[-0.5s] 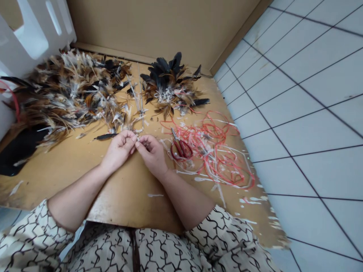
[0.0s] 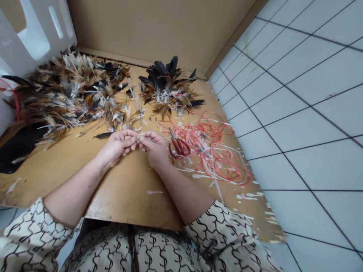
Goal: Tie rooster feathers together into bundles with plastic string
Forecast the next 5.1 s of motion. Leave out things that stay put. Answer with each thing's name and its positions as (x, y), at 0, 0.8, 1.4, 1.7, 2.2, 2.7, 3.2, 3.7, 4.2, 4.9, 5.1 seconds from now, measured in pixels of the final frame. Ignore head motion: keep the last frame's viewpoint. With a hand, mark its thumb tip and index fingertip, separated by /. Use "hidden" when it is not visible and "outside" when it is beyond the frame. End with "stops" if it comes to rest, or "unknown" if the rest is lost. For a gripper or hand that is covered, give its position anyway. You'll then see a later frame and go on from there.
small brown feather bundle with white string: (138, 140) (138, 144) (134, 137) (137, 126) (128, 121) (126, 122) (126, 121) (129, 128) stops
left hand: (142, 137)/(138, 137) (138, 145)/(136, 138) (138, 135)/(133, 133) (141, 140)/(133, 134) (131, 129)/(125, 130) (124, 129)/(123, 128) (128, 132)/(124, 130) (144, 143)/(138, 143) (145, 140)/(135, 144) (145, 144)/(134, 146) (143, 140)/(136, 143)
right hand: (139, 136)/(142, 138) (137, 135)/(141, 137) (134, 140)/(135, 146) (136, 136)/(138, 143) (133, 139)/(133, 145) (136, 132)/(134, 135) (136, 132)/(135, 135) (136, 144)/(141, 150) (137, 151)/(140, 146) (140, 147)/(142, 152) (144, 143)/(142, 151)

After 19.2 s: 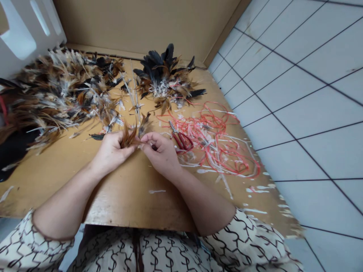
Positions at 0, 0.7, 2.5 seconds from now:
small brown feather bundle with white string: (134, 134) (126, 129) (135, 145)
left hand: (138, 144)/(137, 144) (143, 143)/(137, 137) (138, 150)/(134, 152)

